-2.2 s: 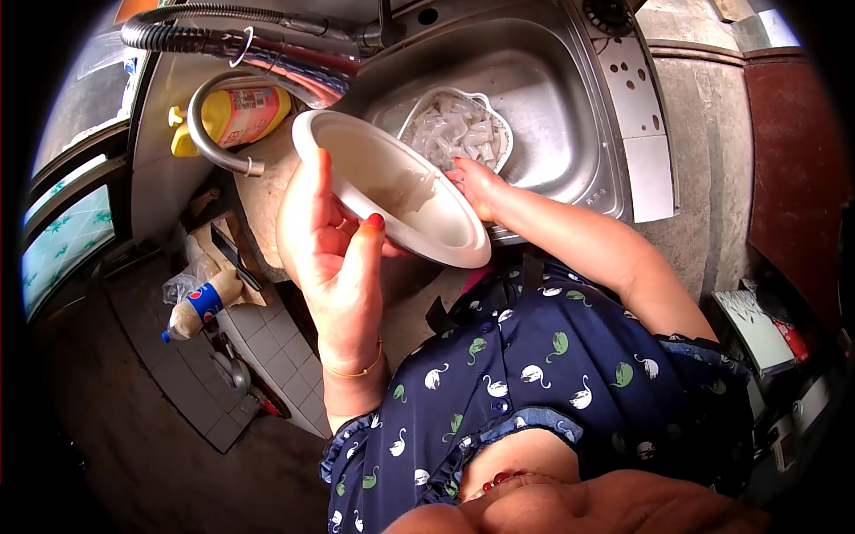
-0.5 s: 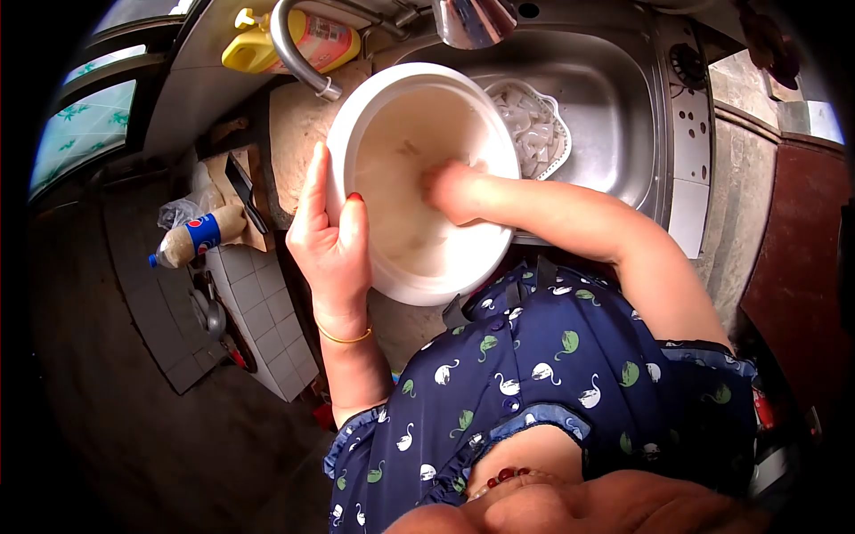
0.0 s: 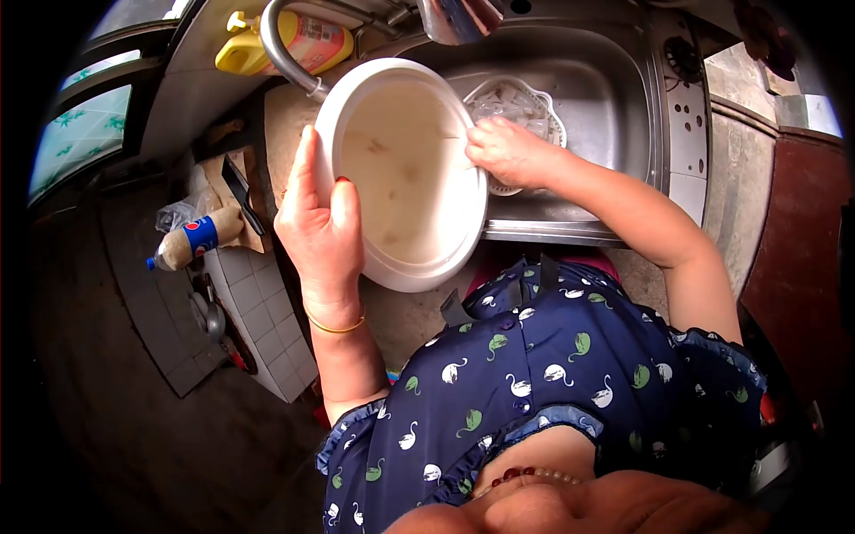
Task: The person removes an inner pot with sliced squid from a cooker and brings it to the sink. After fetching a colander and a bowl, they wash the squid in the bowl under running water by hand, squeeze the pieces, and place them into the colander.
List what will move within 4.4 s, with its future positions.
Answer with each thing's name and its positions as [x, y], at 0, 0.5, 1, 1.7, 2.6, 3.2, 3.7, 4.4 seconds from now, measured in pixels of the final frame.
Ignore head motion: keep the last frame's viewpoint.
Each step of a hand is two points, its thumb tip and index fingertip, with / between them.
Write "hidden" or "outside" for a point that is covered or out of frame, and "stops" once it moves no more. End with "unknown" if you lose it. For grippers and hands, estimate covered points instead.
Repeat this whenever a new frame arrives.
cream ceramic inner pot: [401, 176] [399, 193] [359, 215] [348, 220] [347, 220] [346, 221] [355, 219] [372, 206]
left hand: [336, 184]/[311, 131] [330, 207]/[305, 154] [299, 228]/[272, 180] [285, 232]/[259, 192] [279, 237]/[256, 198] [279, 240]/[255, 199] [285, 233]/[262, 193] [307, 208]/[283, 163]
right hand: [488, 162]/[479, 156] [413, 180]/[398, 174] [382, 201]/[374, 193] [383, 209]/[376, 204] [362, 262]/[348, 264] [390, 254]/[386, 251] [389, 229]/[375, 218] [436, 183]/[431, 177]

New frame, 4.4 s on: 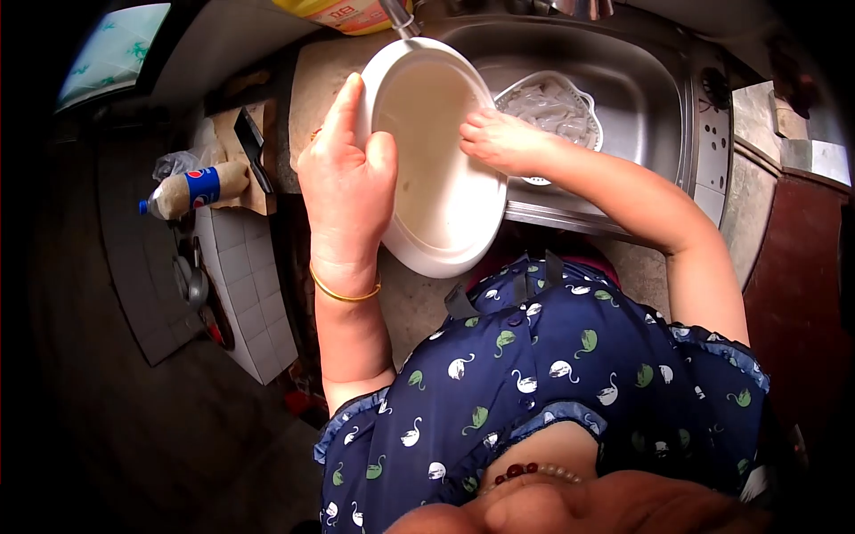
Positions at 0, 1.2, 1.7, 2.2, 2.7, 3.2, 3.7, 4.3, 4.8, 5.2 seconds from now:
cream ceramic inner pot: [430, 158] [396, 152] [262, 138] [281, 97] [281, 114] stops
white plastic colander: [550, 117] [550, 117] [550, 117] [550, 117] [551, 132] [557, 131] [569, 125] [383, 89] stops
sliced squid pieces: [552, 115] [552, 115] [552, 115] [552, 115] [550, 134] [556, 133] [569, 127] [384, 90] stops
left hand: [374, 134]/[357, 80] [303, 142]/[285, 107] [197, 201]/[195, 180] [224, 151]/[223, 136] [251, 195]/[258, 185] [372, 319]/[377, 315] [375, 381]/[379, 379] [333, 399]/[336, 396] [216, 372]/[218, 365] [167, 334]/[170, 330]
right hand: [483, 156]/[477, 149] [580, 140]/[571, 130] [604, 139]/[599, 131] [607, 155]/[617, 141] [594, 153]/[593, 142] [588, 154]/[582, 147] [591, 161]/[587, 157] [433, 187]/[430, 161] [216, 264]/[211, 256] [173, 284]/[174, 282]

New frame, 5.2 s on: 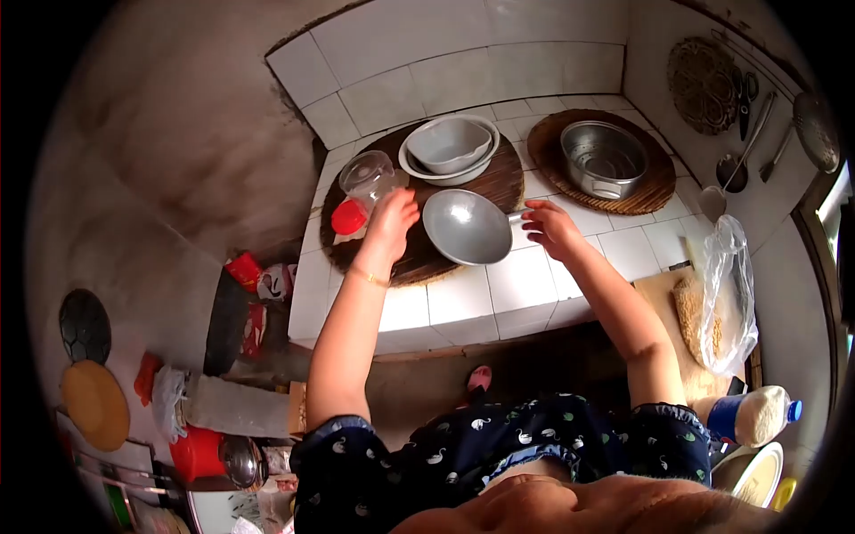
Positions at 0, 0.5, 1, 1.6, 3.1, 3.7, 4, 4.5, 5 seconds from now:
sliced squid pieces: [714, 462] [714, 462] [714, 462] [714, 462] [714, 462] [714, 462] [707, 453] [695, 447] [704, 442]
round white enamel bowl: [449, 160] [449, 160] [450, 155] [483, 135] [653, 470] outside outside outside [709, 533]
nested white basin and metal bowl: [449, 143] [451, 145] [457, 137] [428, 74] hidden hidden hidden hidden hidden
left hand: [406, 192]/[411, 189] [431, 148]/[425, 154] [427, 146]/[426, 150] [417, 105]/[417, 104] [626, 410]/[632, 412] [713, 450]/[708, 450] [703, 444]/[699, 439] [693, 433]/[691, 434] [702, 429]/[702, 430]
right hand: [531, 212]/[527, 204] [480, 163]/[482, 162] [480, 153]/[487, 143] [511, 148]/[531, 136] [617, 527]/[640, 520] outside outside outside outside

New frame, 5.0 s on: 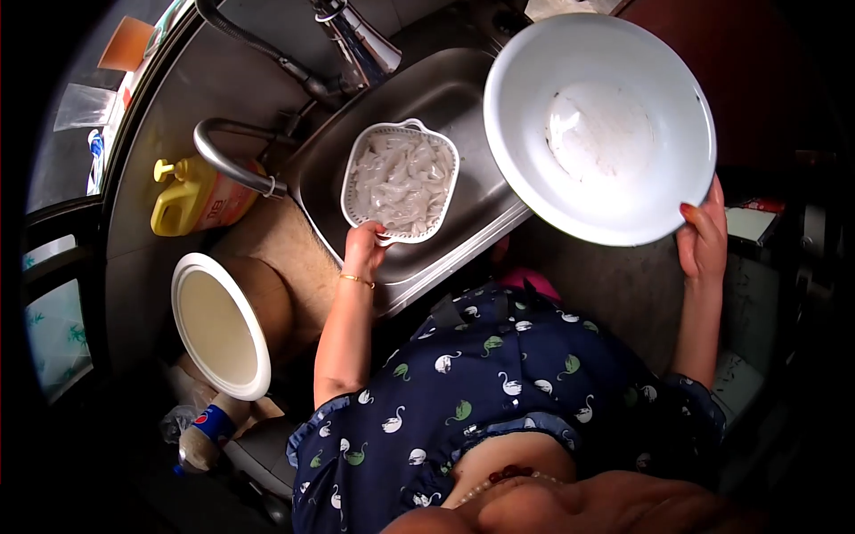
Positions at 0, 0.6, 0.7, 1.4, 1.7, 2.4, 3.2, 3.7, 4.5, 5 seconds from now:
white plastic colander: [399, 182] [356, 217] [361, 217] [362, 164] [355, 139] [356, 150] [322, 222] [317, 235] [326, 255] [330, 268]
sliced squid pieces: [399, 183] [355, 222] [359, 222] [398, 186] [425, 179] [425, 179] [425, 179] [425, 179] [421, 184] [412, 163]
round white enamel bowl: [600, 129] [474, 137] [458, 149] [419, 173] stops
thin metal faucet lever: [342, 54] [342, 54] [342, 54] [342, 54] [353, 64] [361, 70] hidden hidden hidden [356, 69]
left hand: [378, 225]/[380, 225] [351, 275]/[350, 257] [352, 278]/[352, 259] [343, 212]/[318, 192] [338, 191]/[305, 163] [332, 220]/[295, 209] [314, 273]/[283, 268] [313, 274]/[276, 275] [326, 304]/[303, 296] [337, 319]/[316, 310]
right hand: [685, 204]/[696, 159] [552, 146]/[543, 104] [524, 147]/[514, 110] [426, 68]/[406, 44] [372, 48]/[347, 41] [383, 47]/[368, 49] [380, 104]/[368, 117] [387, 94]/[362, 111] [428, 175]/[410, 154] [422, 202]/[402, 191]

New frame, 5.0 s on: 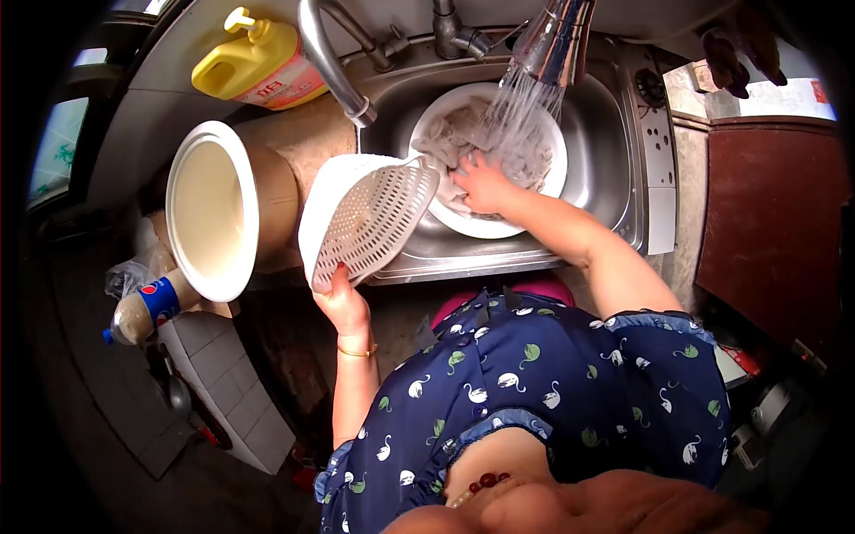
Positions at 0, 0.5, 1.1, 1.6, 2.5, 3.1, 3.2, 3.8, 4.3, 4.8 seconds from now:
white plastic colander: [366, 219] [366, 228] [362, 230] stops
sliced squid pieces: [484, 147] [472, 166] [471, 166] [474, 165] [480, 173] [472, 159] [492, 150] [481, 157] [477, 177] [479, 159]
left hand: [341, 265]/[323, 246] [344, 275]/[321, 252] [349, 282]/[331, 260] [350, 286]/[333, 264] [351, 282]/[337, 259] stops
right hand: [474, 190]/[461, 169] [497, 197]/[473, 169] [498, 182]/[484, 167] [490, 177]/[474, 152] [499, 165]/[490, 145] [485, 177]/[480, 158] [474, 192]/[462, 172] [483, 195]/[464, 179] [483, 159]/[467, 136] [496, 198]/[473, 177]

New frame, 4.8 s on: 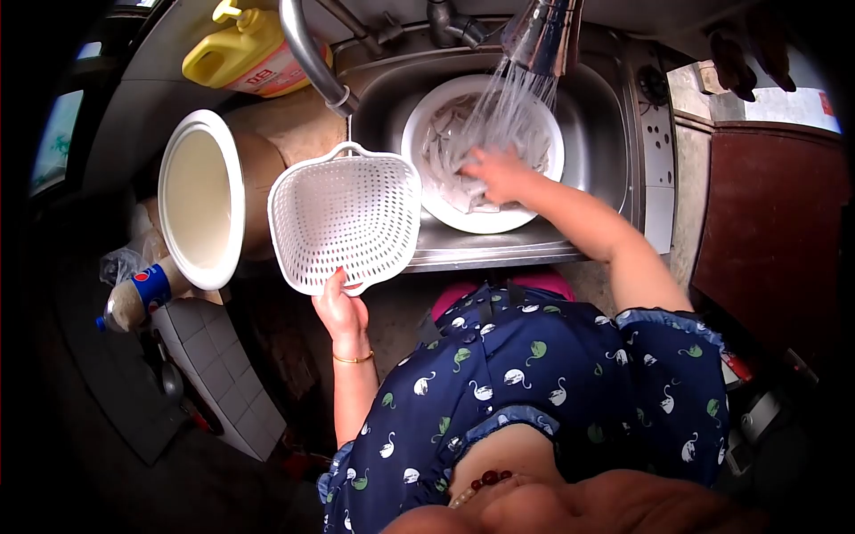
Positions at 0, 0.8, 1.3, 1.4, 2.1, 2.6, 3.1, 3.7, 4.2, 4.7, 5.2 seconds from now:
white plastic colander: [345, 220] [346, 228] [348, 224] [347, 226] [336, 247] [336, 249] [340, 246] [338, 240] [338, 237] [338, 235] [331, 230]
sliced squid pieces: [474, 150] [478, 163] [483, 149] [478, 150] [467, 161] [497, 151] [481, 170] [470, 169] [478, 147] [478, 166] [480, 166]
left hand: [341, 273]/[328, 251] [345, 281]/[332, 258] [347, 279]/[334, 256] [347, 280]/[334, 257] [342, 299]/[334, 277] [342, 299]/[337, 279] [345, 297]/[339, 276] [341, 289]/[337, 270] [340, 286]/[337, 268] [340, 284]/[338, 265] [332, 282]/[332, 263]
right hand: [490, 189]/[467, 168] [490, 145]/[482, 124] [479, 200]/[451, 176] [488, 192]/[461, 172] [492, 180]/[469, 157] [465, 173]/[454, 156] [476, 162]/[468, 154] [479, 155]/[470, 133] [487, 183]/[466, 160] [508, 177]/[488, 154] [538, 172]/[530, 148]

